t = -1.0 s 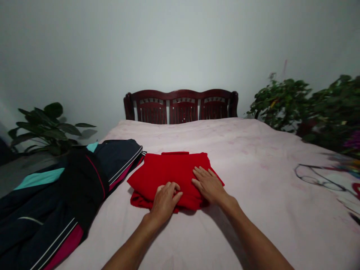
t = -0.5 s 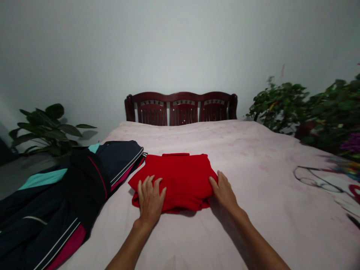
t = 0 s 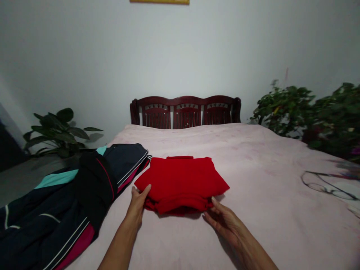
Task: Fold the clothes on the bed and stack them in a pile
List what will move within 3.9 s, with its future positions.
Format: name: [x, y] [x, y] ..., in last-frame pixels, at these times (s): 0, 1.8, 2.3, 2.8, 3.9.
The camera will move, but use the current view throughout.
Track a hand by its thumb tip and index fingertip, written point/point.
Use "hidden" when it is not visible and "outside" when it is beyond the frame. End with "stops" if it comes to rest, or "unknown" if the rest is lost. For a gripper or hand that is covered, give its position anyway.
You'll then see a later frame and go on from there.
red sweater: [181, 183] [272, 145] [264, 157] stops
left hand: [151, 184]/[142, 179] [168, 201]/[170, 198] [169, 200]/[173, 200] [169, 205]/[175, 201] [156, 205]/[156, 194]
right hand: [210, 196]/[210, 200] [277, 150]/[277, 145] [275, 164]/[278, 162] [237, 179]/[240, 175] [209, 191]/[204, 187]

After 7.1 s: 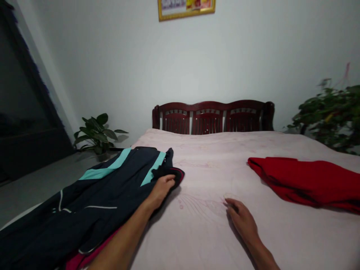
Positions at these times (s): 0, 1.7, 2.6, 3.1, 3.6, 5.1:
navy and teal track jacket: [98, 197] [202, 192] [215, 198] [208, 203] [201, 208] [225, 197]
magenta jacket with black sleeves: [93, 253] [102, 197] [103, 202] [100, 204] [104, 196] [111, 191]
left hand: [175, 182]/[177, 176] [189, 163]/[190, 152] [169, 234]/[172, 198] [113, 166]/[110, 163] [146, 187]/[150, 183] [161, 205]/[172, 202]
right hand: [230, 206]/[226, 199] [264, 193]/[257, 179] [227, 187]/[223, 183] unknown

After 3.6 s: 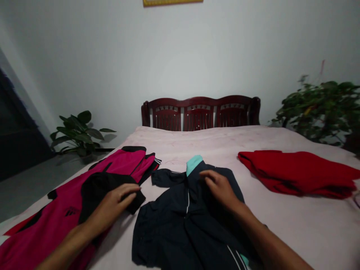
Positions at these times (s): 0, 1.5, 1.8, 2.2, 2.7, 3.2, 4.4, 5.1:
navy and teal track jacket: [194, 218] [219, 198] [219, 203] [222, 208] [219, 203] [213, 204] [207, 196] [211, 196]
magenta jacket with black sleeves: [82, 208] [92, 202] stops
left hand: [134, 192]/[138, 186] [152, 209]/[163, 204] [147, 206]/[157, 200] [155, 230]/[162, 211] [165, 206]/[171, 190] [149, 218]/[155, 223] [154, 205]/[156, 202] [159, 202]/[158, 203]
right hand: [207, 179]/[199, 175] [272, 189]/[270, 186] [282, 205]/[283, 203] [246, 249]/[234, 224] [273, 199]/[267, 190] [280, 253]/[260, 233] [281, 215]/[285, 193] [293, 232]/[296, 214]

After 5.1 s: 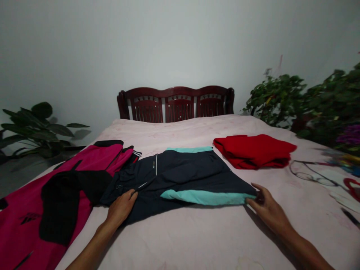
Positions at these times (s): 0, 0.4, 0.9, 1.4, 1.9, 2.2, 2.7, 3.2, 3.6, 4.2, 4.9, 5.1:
navy and teal track jacket: [180, 178] [180, 180] [181, 179] [179, 180] [176, 181] [174, 181] [175, 181] [176, 179] [177, 180] [177, 182] [185, 188] [186, 184]
left hand: [136, 192]/[137, 193] [136, 194]/[137, 196] [137, 195]/[138, 197] [136, 194]/[137, 197] [135, 201]/[138, 197] [131, 207]/[138, 200] [131, 207]/[135, 204] [127, 206]/[131, 205] [124, 211]/[128, 208] [116, 222]/[123, 205] [138, 220]/[153, 211] [183, 205]/[184, 191]
right hand: [246, 197]/[249, 183] [253, 186]/[246, 169] [260, 185]/[256, 173] [231, 173]/[232, 175] [208, 166]/[196, 158] [202, 162]/[198, 163] [203, 168]/[195, 165] [215, 150]/[213, 148] [242, 189]/[233, 184] [245, 202]/[230, 192] [242, 200]/[230, 190] [189, 204]/[184, 188]

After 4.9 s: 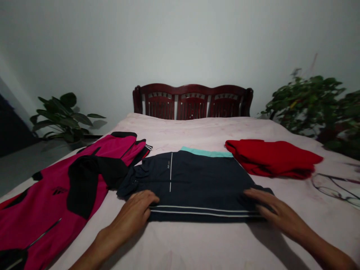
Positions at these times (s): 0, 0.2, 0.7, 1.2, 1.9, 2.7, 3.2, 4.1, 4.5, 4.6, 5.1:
navy and teal track jacket: [194, 186] [196, 183] [194, 187] [188, 185] [186, 185] [187, 183] [191, 192] [187, 193] [189, 194] stops
left hand: [148, 209]/[162, 203] [191, 202]/[193, 189] [174, 203]/[177, 194] [151, 155]/[151, 157] unknown
right hand: [253, 207]/[241, 194] [197, 202]/[193, 186] [247, 187]/[246, 183] [200, 152]/[200, 147] [185, 166]/[181, 162] [205, 154]/[202, 153] [223, 168]/[219, 168] [187, 155]/[183, 157] [189, 160]/[188, 160] [187, 158]/[188, 157] [210, 166]/[209, 167]

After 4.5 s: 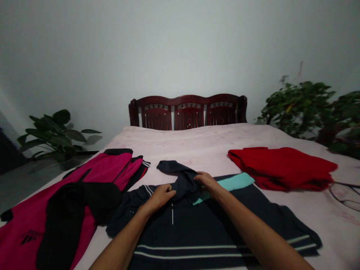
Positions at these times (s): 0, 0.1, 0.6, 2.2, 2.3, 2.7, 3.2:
left hand: [175, 191]/[169, 194] [175, 192]/[169, 194] [168, 196]/[163, 199] [186, 205]/[185, 194] [195, 217]/[198, 201] [175, 217]/[186, 219] [154, 205]/[166, 197]
right hand: [192, 178]/[191, 177] [190, 176]/[191, 173] [217, 184]/[215, 183] [241, 177]/[245, 181] [241, 178]/[245, 180] [247, 182]/[248, 183] [232, 182]/[233, 174]

